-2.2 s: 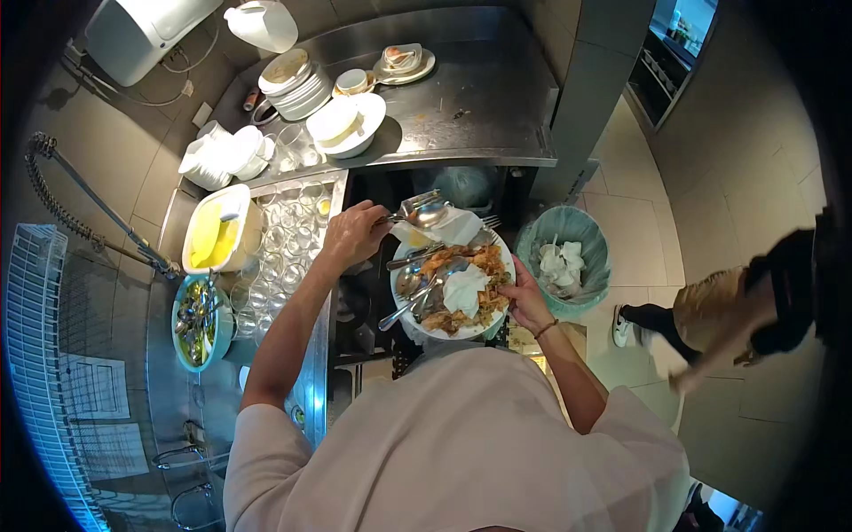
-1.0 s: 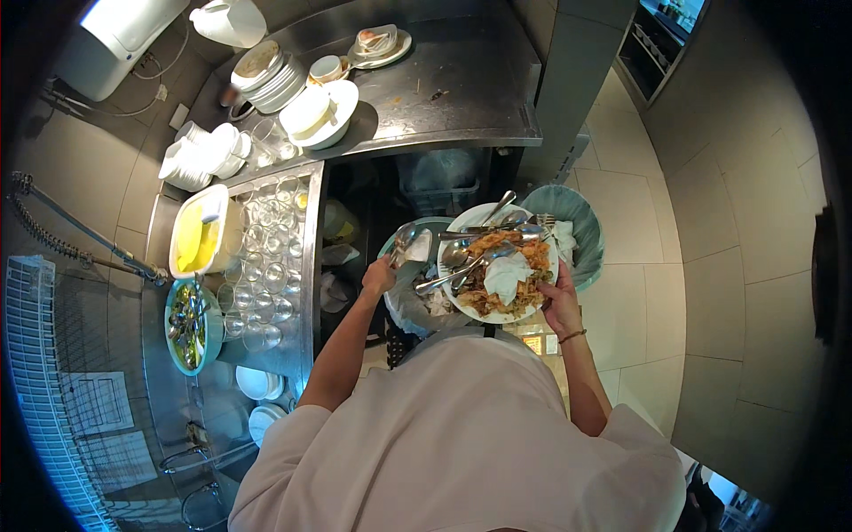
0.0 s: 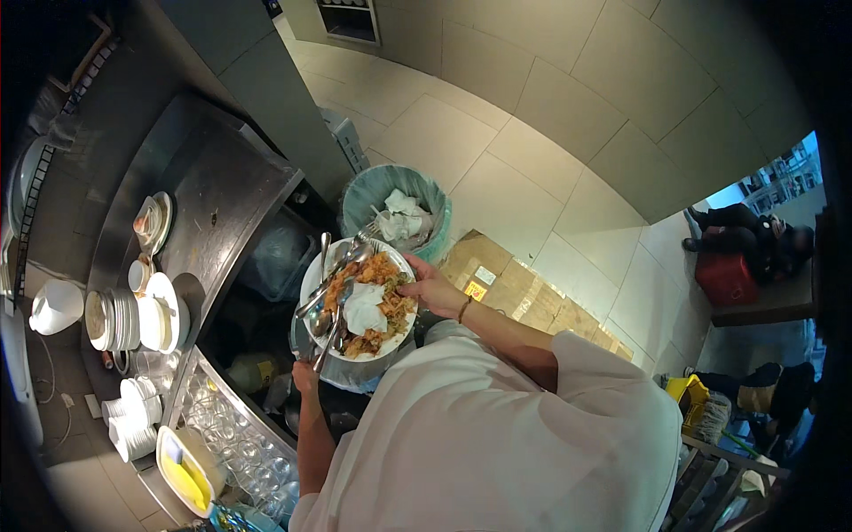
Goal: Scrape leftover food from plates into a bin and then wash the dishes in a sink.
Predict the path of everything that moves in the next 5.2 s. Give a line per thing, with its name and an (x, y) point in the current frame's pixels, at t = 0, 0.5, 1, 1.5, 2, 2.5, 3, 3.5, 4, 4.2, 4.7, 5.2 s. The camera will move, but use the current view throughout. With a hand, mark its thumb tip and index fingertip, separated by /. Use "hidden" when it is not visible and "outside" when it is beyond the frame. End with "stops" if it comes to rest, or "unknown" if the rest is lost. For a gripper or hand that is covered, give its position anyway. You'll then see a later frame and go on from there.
large white dinner plate: (358, 299) (364, 292) (353, 299) (354, 297) (352, 300) (351, 304) (344, 336) (343, 335) (342, 328) stops
bunch of metal spoons and forks: (302, 342) (295, 337) (286, 350) (282, 355) (293, 346) (274, 341) (309, 279) (294, 277) (305, 308) (304, 304) (286, 328) (299, 329)
left hand: (319, 357)/(312, 363) (316, 345)/(312, 351) (308, 362)/(303, 352) (293, 357)/(301, 360) (317, 357)/(311, 358) (292, 355)/(283, 358) (309, 311)/(284, 291) (289, 313)/(279, 309) (309, 338)/(298, 322) (296, 337)/(287, 329) (263, 332)/(262, 322) (280, 333)/(287, 318)
right hand: (399, 291)/(390, 259) (411, 289)/(401, 253) (397, 287)/(387, 252) (399, 285)/(386, 252) (398, 285)/(384, 252) (392, 285)/(379, 254) (377, 309)/(357, 280) (377, 309)/(359, 283) (378, 303)/(360, 275) (379, 302)/(361, 273) (374, 297)/(355, 269) (374, 294)/(353, 268)

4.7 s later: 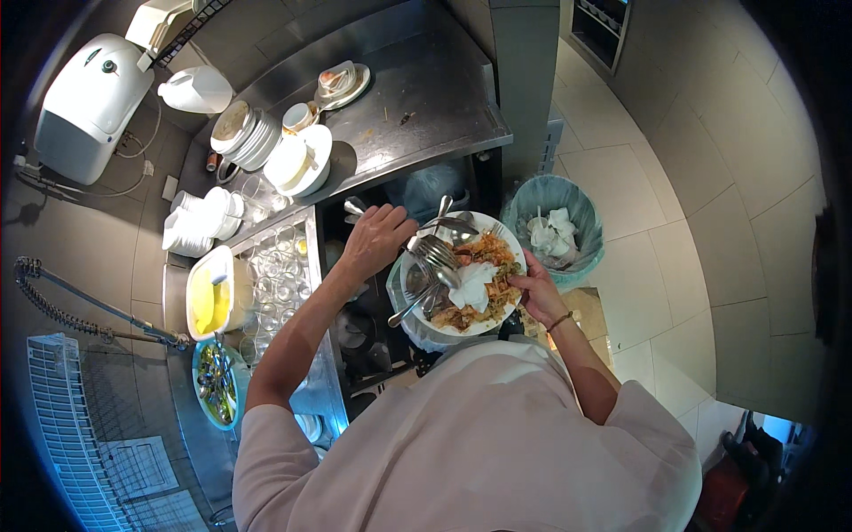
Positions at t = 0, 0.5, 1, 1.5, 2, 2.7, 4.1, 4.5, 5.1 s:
large white dinner plate: (463, 275) (462, 277) (465, 272) (469, 264) (473, 267) (466, 282) (470, 288) (458, 291) (438, 326)
bunch of metal spoons and forks: (426, 247) (432, 256) (397, 244) (413, 280) (397, 286) (461, 258) (439, 267) (378, 304) (395, 313)
left hand: (403, 235)/(410, 227) (414, 247)/(431, 240) (368, 253)/(369, 243) (420, 300)/(417, 300) (407, 312)/(405, 305) (445, 278)/(436, 270) (434, 296)/(427, 291) (388, 321)/(385, 317) (399, 331)/(392, 324)
right hand: (510, 279)/(510, 246) (512, 277)/(509, 244) (513, 278)/(511, 245) (511, 279)/(515, 246) (514, 281)/(519, 250) (507, 292)/(510, 260) (486, 277)/(491, 271) (456, 278)/(461, 278) (448, 323)/(440, 308)

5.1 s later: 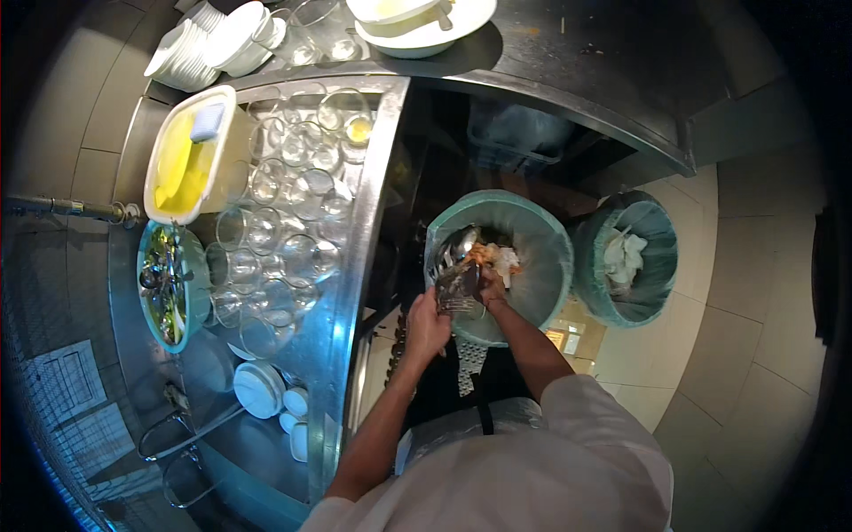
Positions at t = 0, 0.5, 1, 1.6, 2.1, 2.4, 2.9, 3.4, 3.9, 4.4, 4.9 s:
large white dinner plate: (469, 282) (603, 318) (640, 336) (645, 343) (637, 321) (326, 405) (223, 418) (238, 409) (230, 425) (229, 413) (216, 414)
bunch of metal spoons and forks: (453, 277) (481, 251) (504, 284) (494, 289) (466, 331) (280, 480) (280, 520) (252, 480) (244, 459) (247, 448) (239, 452)
left hand: (448, 304)/(442, 288) (478, 278)/(468, 278) (489, 258)/(482, 258) (483, 304)/(475, 303) (470, 369)/(473, 370) (315, 490)/(324, 485) (290, 523)/(296, 519) (258, 472)/(263, 471) (248, 444)/(252, 447) (247, 433)/(251, 434) (238, 432)/(240, 433)
right hand: (482, 285)/(480, 263) (617, 339)/(623, 311) (648, 369)/(654, 340) (651, 375)/(662, 346) (668, 340)/(671, 296) (403, 393)/(374, 338) (224, 393)/(224, 386) (234, 386)/(233, 384) (236, 391)/(236, 390) (243, 380)/(232, 374) (239, 384)/(240, 379)

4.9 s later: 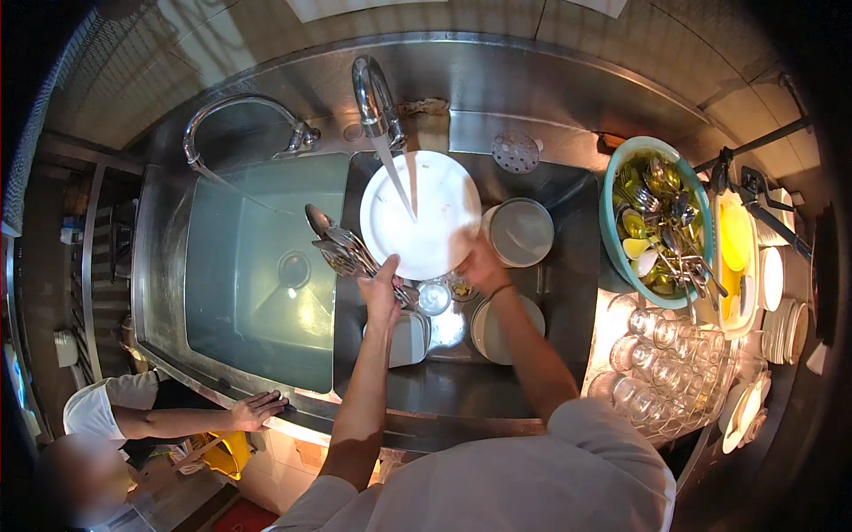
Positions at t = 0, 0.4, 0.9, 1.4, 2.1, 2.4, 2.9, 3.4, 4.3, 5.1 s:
large white dinner plate: (421, 215) (441, 248) (409, 319) (401, 352) (407, 282) (415, 253) (430, 231) (416, 236) stops
bunch of metal spoons and forks: (350, 254) (364, 266) (343, 324) (339, 369) (358, 274) (379, 260) (392, 257) (401, 263) (453, 250) (471, 280)
round white plate: (427, 232) (427, 232) (427, 232) (408, 241) (489, 261) (501, 289) (506, 331) stops
left hand: (396, 256)/(393, 257) (407, 278)/(402, 272) (384, 341)/(376, 346) (380, 375)/(373, 379) (391, 294)/(385, 293) (403, 270)/(393, 267) (413, 255)/(407, 257) (416, 276)/(414, 274) (284, 275)/(302, 269) (195, 211)/(204, 201)
right hand: (461, 236)/(458, 228) (466, 290)/(467, 272) (464, 264)/(472, 257) (427, 267)/(437, 257) (519, 245)/(508, 230) (518, 270)/(508, 262) (507, 304)/(505, 296) (417, 273)/(417, 282) (410, 245)/(412, 248) (462, 265)/(461, 275)

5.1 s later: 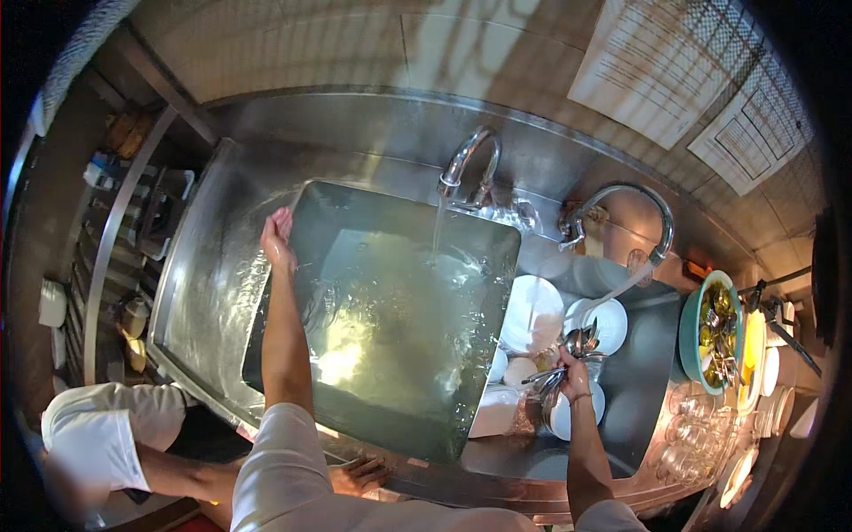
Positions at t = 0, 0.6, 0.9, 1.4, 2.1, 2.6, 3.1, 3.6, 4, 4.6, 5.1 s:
bunch of metal spoons and forks: (570, 359) (539, 325) (526, 340) (531, 302) (527, 334) (539, 323) (549, 327) (555, 307) (549, 322) (543, 331) (557, 332)
left hand: (269, 219)/(283, 211) (315, 227)/(333, 218) (264, 305)/(278, 301) (505, 337)/(514, 323) (342, 289)/(353, 278) (535, 305)/(526, 284) (545, 285)/(550, 289) (557, 297)/(552, 296) (560, 300)/(563, 295) (562, 309)/(559, 307) (569, 311)/(567, 310)
right hand: (563, 345)/(561, 354) (530, 320)/(525, 320) (521, 326)/(517, 330) (512, 316)/(509, 311) (525, 335)/(522, 327) (538, 317)/(533, 315) (542, 323)/(538, 312) (549, 329)/(565, 304) (533, 340)/(548, 314) (528, 345)/(532, 323) (543, 347)/(546, 321)

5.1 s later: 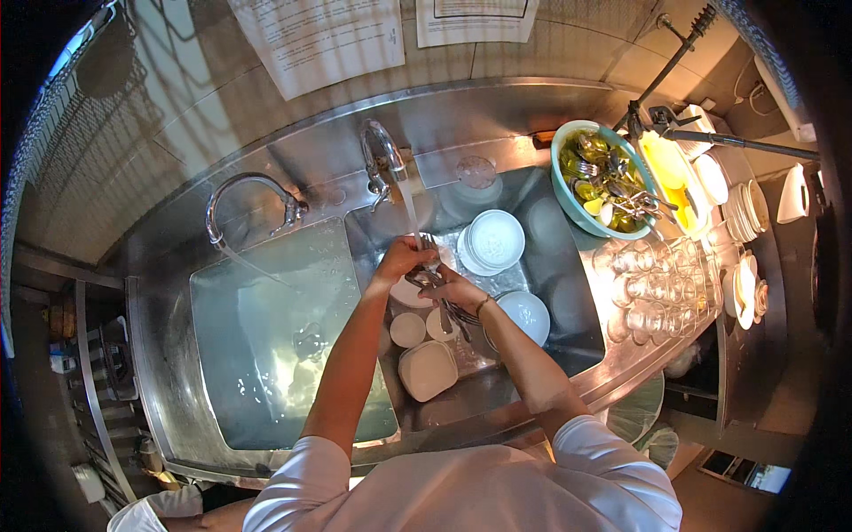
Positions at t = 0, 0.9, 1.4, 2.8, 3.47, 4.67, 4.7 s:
bunch of metal spoons and forks: (433, 275) (437, 267) (420, 270) (418, 223) (442, 198) (604, 157) (615, 161)
left hand: (433, 252)/(433, 251) (401, 247)/(410, 251) (396, 244)/(408, 245) (393, 212)/(390, 197) (398, 334)/(403, 333) (460, 354)/(459, 352) (465, 343)/(463, 341)
right hand: (424, 296)/(421, 271) (425, 288)/(427, 258) (420, 282)/(415, 263) (403, 248)/(404, 241) (413, 222)/(416, 217) (614, 165)/(602, 144) (623, 188)/(615, 165)

